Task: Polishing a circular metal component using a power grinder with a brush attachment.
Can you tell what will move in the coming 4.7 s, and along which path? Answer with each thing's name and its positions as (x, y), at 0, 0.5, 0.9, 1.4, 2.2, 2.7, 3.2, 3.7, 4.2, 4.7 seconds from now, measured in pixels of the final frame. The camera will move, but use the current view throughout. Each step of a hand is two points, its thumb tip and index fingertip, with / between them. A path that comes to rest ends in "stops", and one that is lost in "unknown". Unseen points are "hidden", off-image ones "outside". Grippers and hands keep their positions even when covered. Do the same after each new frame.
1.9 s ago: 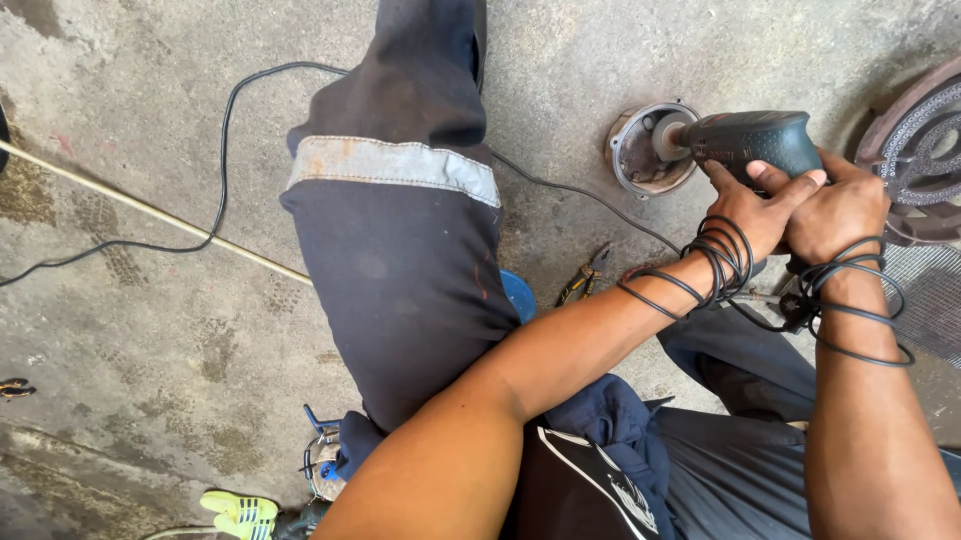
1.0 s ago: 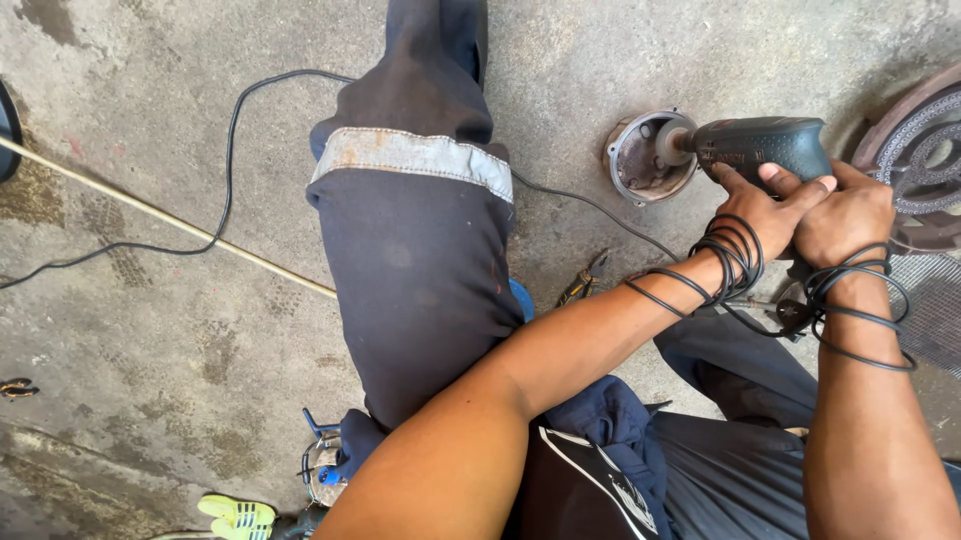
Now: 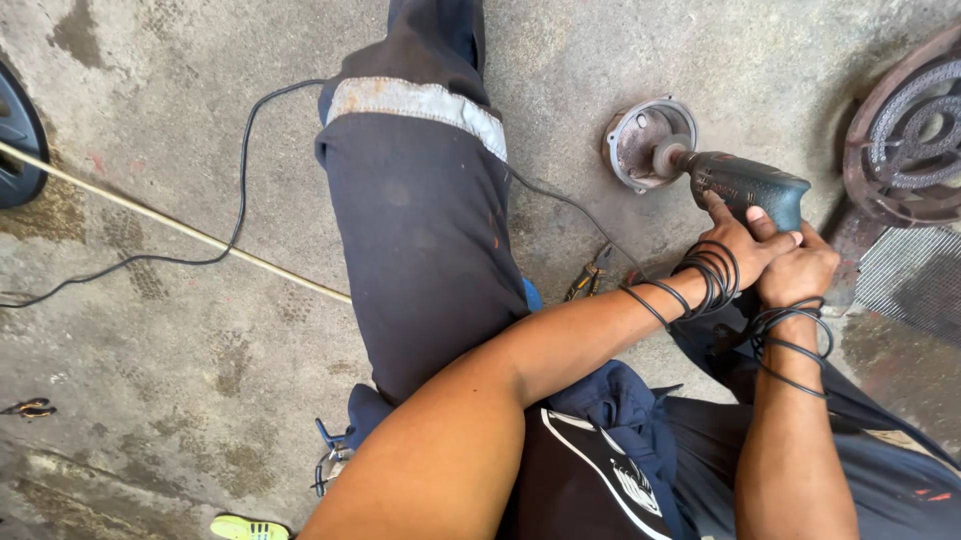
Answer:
dark green power drill with brush attachment: (742, 185) (729, 211) (716, 200) (702, 169) (691, 155) (704, 146) (707, 143) (693, 129) (692, 148) (667, 178)
left hand: (794, 239)/(698, 192) (772, 274)/(693, 219) (760, 258)/(688, 230) (761, 198)/(701, 203) (743, 182)/(714, 213) (750, 172)/(686, 184) (755, 168)/(689, 177) (743, 147)/(707, 182) (747, 174)/(702, 190) (719, 199)/(675, 228)
right hand: (759, 215)/(772, 223) (726, 241)/(747, 243) (715, 226)/(757, 228) (698, 193)/(738, 183) (694, 181)/(735, 168) (706, 165)/(743, 166) (707, 168)/(745, 158) (699, 148)/(735, 139) (711, 177)/(737, 160) (688, 206)/(695, 182)

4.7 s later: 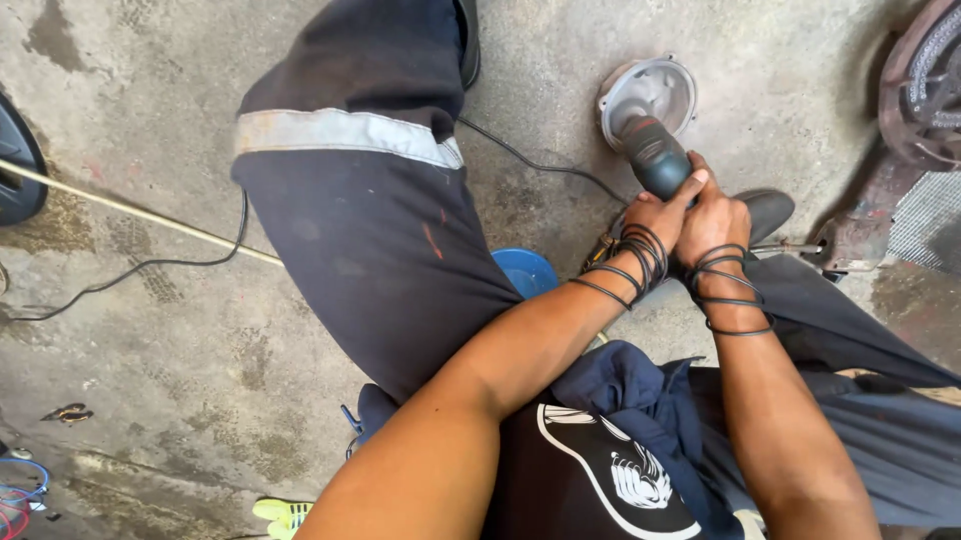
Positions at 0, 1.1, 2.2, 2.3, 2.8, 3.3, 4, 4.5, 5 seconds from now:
dark green power drill with brush attachment: (655, 154) (661, 141) (655, 109) (656, 110) (661, 113) (655, 120) (647, 83) (638, 56) (619, 21)
left hand: (710, 177)/(669, 206) (723, 163)/(665, 194) (710, 127)/(684, 166) (715, 131)/(665, 161) (711, 146)/(652, 161) (702, 152)/(684, 180) (688, 114)/(665, 130) (663, 68)/(648, 101) (623, 25)/(636, 58)
right hand: (677, 185)/(687, 155) (696, 164)/(698, 136) (659, 134)/(704, 104) (666, 133)/(709, 113) (680, 136)/(688, 155) (676, 148)/(700, 121) (649, 107)/(699, 88) (653, 68)/(700, 56) (646, 15)/(698, 21)

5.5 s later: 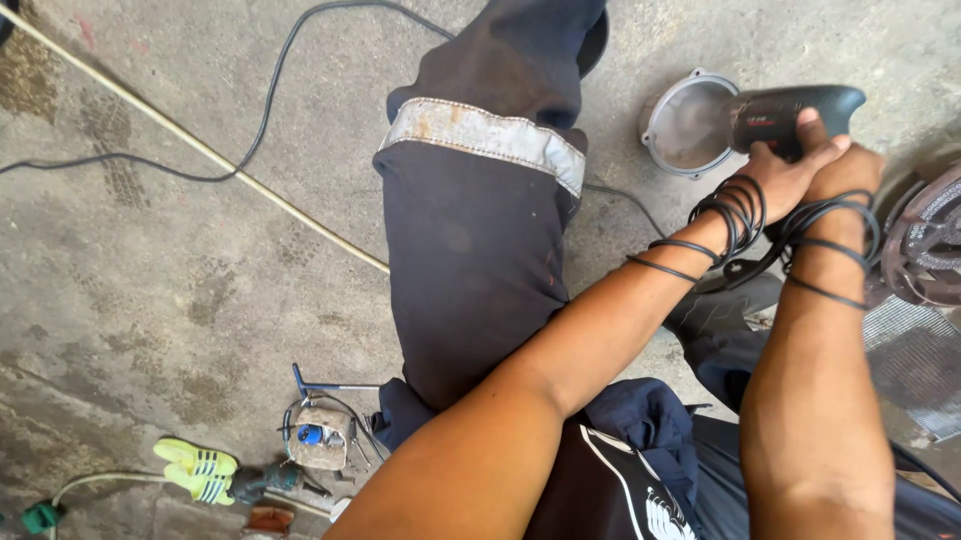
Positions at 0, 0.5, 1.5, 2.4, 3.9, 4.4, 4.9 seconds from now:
dark green power drill with brush attachment: (788, 120) (765, 137) (763, 130) (759, 125) (709, 200) (724, 186) (707, 185)
left hand: (841, 146)/(764, 158) (811, 164)/(750, 181) (821, 163)/(789, 201) (810, 147)/(787, 173) (719, 205)/(724, 234) (762, 217)/(689, 223) (759, 198)/(695, 214)
right hand: (810, 115)/(815, 146) (749, 160)/(796, 161) (759, 154)/(814, 140) (744, 147)/(806, 126) (725, 253)/(736, 199) (713, 209)/(745, 200) (722, 238)/(726, 201)

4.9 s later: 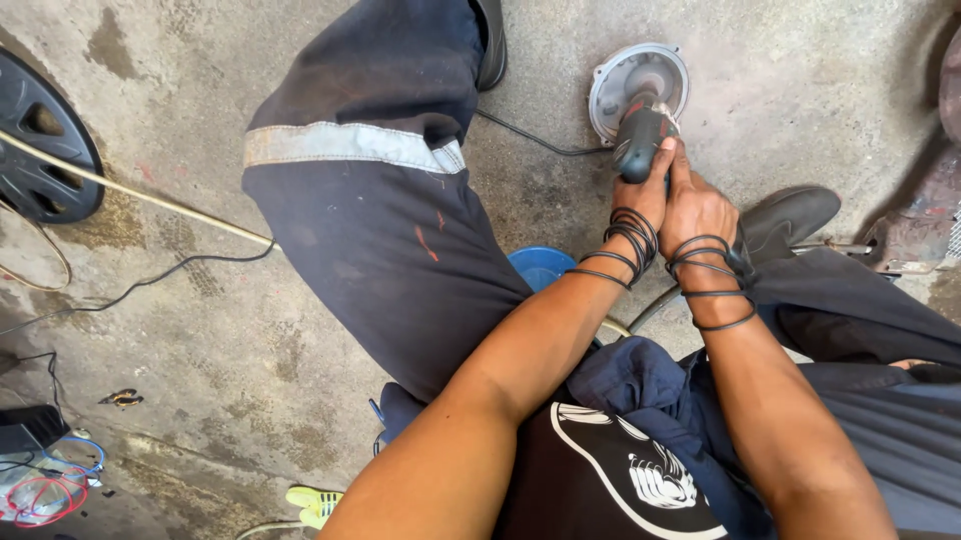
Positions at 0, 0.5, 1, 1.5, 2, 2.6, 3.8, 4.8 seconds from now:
dark green power drill with brush attachment: (641, 138) (648, 142) (653, 128) (690, 135) (692, 165) (682, 175) (688, 169) (683, 156)
left hand: (681, 135)/(648, 170) (703, 158)/(667, 187) (711, 133)/(657, 173) (733, 174)/(695, 186) (732, 198)/(679, 220) (718, 203)/(671, 222) (731, 201)/(658, 211) (715, 190)/(675, 213)
right hand: (676, 186)/(673, 146) (682, 186)/(683, 149) (702, 136)/(699, 126) (698, 172)/(741, 147) (708, 197)/(735, 177) (705, 204)/(721, 181) (716, 199)/(716, 170) (679, 186)/(718, 159)

